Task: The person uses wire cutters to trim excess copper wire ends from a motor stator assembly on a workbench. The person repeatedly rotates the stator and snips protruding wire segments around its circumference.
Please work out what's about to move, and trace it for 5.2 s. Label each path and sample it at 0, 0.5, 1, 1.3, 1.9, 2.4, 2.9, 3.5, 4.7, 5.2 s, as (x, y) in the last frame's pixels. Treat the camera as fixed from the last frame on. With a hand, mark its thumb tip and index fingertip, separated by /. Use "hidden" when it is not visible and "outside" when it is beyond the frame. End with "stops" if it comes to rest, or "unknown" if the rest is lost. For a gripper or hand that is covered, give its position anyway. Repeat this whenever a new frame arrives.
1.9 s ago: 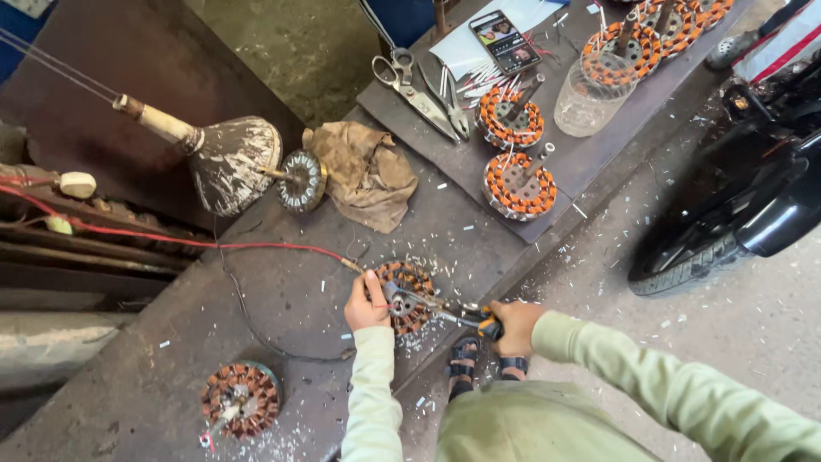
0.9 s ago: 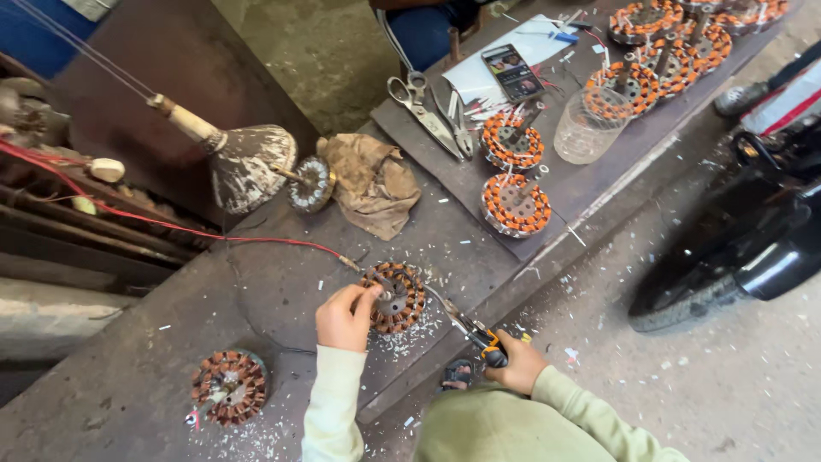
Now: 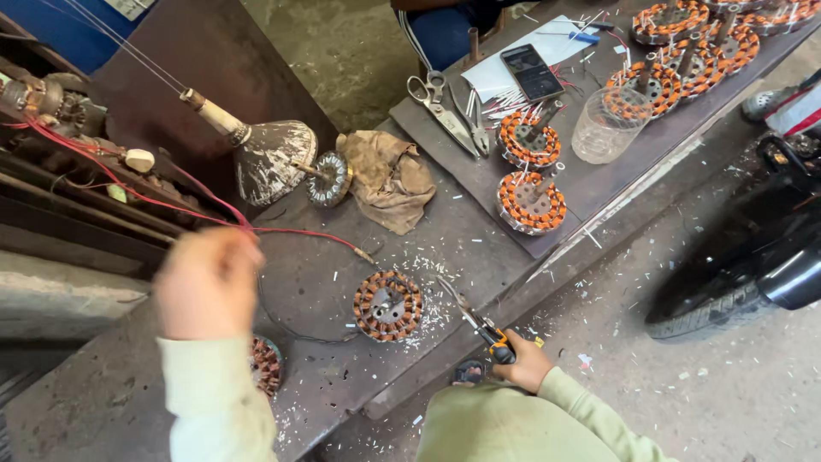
copper-wound motor stator: (387, 305) (387, 305) (392, 302) (401, 302) (414, 314) (425, 312) (427, 283) (435, 286) (437, 285) (424, 288)
orange and black cutting snips: (485, 330) (491, 337) (489, 338) (487, 336) (425, 268) (452, 269) (512, 355) (480, 330) (525, 296) (485, 316)
short red lead wire: (221, 201) (421, 361) hidden hidden hidden hidden hidden hidden hidden hidden
left hand: (245, 254)/(245, 248) (331, 306)/(330, 303) (417, 301)/(387, 286) (389, 280)/(392, 290) (381, 265)/(384, 270) (424, 326)/(381, 302) (426, 274)/(403, 246) (426, 259)/(419, 244) (443, 258)/(422, 233) (417, 267)/(401, 247)
right hand: (485, 365)/(492, 337) (487, 372)/(497, 334) (487, 371)/(491, 343) (490, 374)/(503, 332) (419, 305)/(456, 268) (447, 305)/(475, 280) (526, 394)/(515, 377) (482, 358)/(495, 335) (570, 317)/(556, 294) (508, 342)/(495, 315)

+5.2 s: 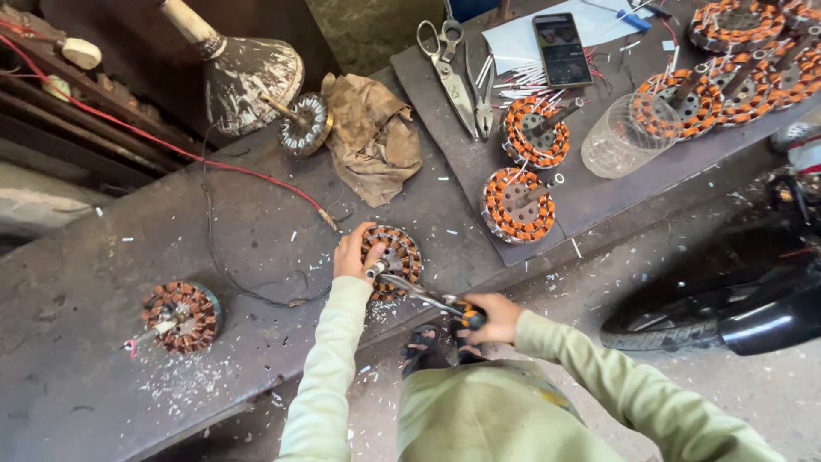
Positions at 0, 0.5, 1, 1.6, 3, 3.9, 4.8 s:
orange and black cutting snips: (446, 304) (484, 300) (477, 282) (464, 300) (431, 326) (475, 281) (459, 299)
left hand: (388, 240)/(375, 215) (393, 235)/(379, 208) (391, 234)/(376, 207) (399, 247)/(393, 217) (387, 247)/(379, 218) (385, 240)/(368, 219) (391, 253)/(383, 226)
right hand: (462, 336)/(457, 305) (505, 338)/(494, 319) (515, 310)/(507, 284) (497, 322)/(481, 294) (467, 359)/(431, 363) (522, 312)/(503, 259) (499, 322)/(484, 289)

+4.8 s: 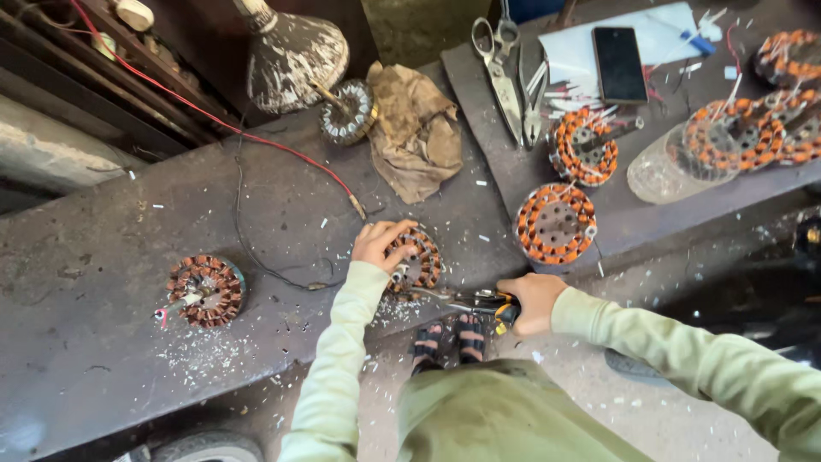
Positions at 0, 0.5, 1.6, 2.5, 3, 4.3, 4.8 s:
copper-wound motor stator: (409, 262) (404, 265) (396, 267) (395, 261) (392, 259) (384, 268) (380, 262)
orange and black cutting snips: (478, 303) (466, 337) (451, 337) (496, 290) (459, 272) (418, 235) (418, 232)
left hand: (417, 249)/(412, 221) (406, 251)/(401, 223) (400, 252)/(393, 222) (416, 290)/(404, 283) (409, 286)/(397, 280) (382, 278)/(396, 296) (365, 275)/(368, 281)
right hand: (517, 331)/(504, 296) (494, 376)/(459, 377) (475, 385)/(435, 375) (501, 342)/(525, 295) (455, 320)/(483, 279) (409, 271)/(450, 221) (406, 272)/(449, 216)

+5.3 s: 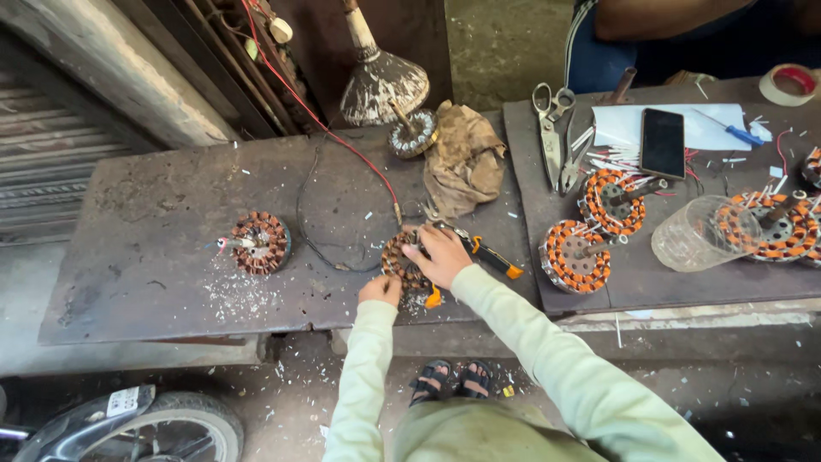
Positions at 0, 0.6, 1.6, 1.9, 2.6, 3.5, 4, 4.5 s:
copper-wound motor stator: (409, 259) (409, 272) (412, 267) (411, 265) (418, 270) (423, 272) (422, 278) (428, 281)
orange and black cutting snips: (457, 240) (457, 240) (457, 240) (457, 240) (494, 315) (510, 371) (499, 388) (504, 376)
left hand: (403, 264)/(404, 272) (351, 339)/(346, 347) (427, 303)/(419, 292) (426, 302)/(421, 291) (521, 333)/(524, 283) (432, 306)/(425, 272) (437, 330)/(422, 272) (439, 334)/(440, 272)
right hand: (403, 249)/(405, 228) (413, 275)/(411, 244) (432, 297)/(453, 275) (428, 299)/(455, 288) (496, 395)/(500, 378) (522, 422)/(545, 405) (501, 440)/(515, 444) (507, 410)/(531, 452)

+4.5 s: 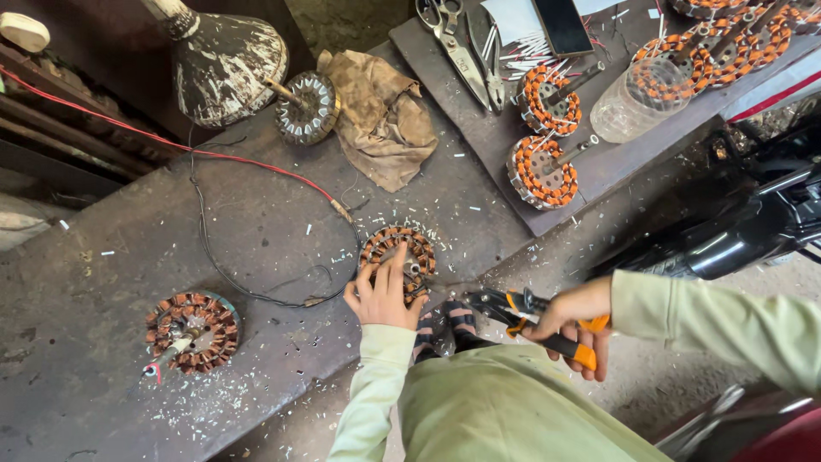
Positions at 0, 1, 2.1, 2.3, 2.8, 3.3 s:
copper-wound motor stator: (398, 263) (399, 265) (383, 259) (384, 263) (383, 273) (384, 273)
orange and black cutting snips: (516, 312) (502, 316) (449, 228) (430, 227) stops
left hand: (427, 303)/(401, 246) (429, 302)/(393, 249) (394, 290)/(380, 277) (384, 292)/(379, 286) (382, 309)/(384, 305) (388, 355)/(387, 352)
right hand: (527, 337)/(559, 357) (538, 343)/(537, 327) (452, 276)/(492, 226) (431, 292)/(466, 215) (397, 319)/(367, 257) (397, 320)/(371, 260)

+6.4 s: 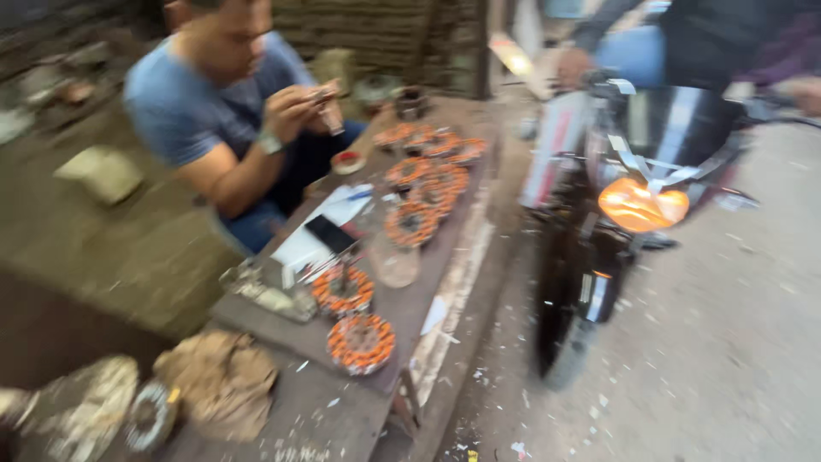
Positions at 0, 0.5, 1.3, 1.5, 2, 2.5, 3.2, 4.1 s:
left hand: (356, 426)/(333, 427) outside outside outside outside outside outside outside
right hand: outside/(363, 447) outside outside outside outside outside outside outside

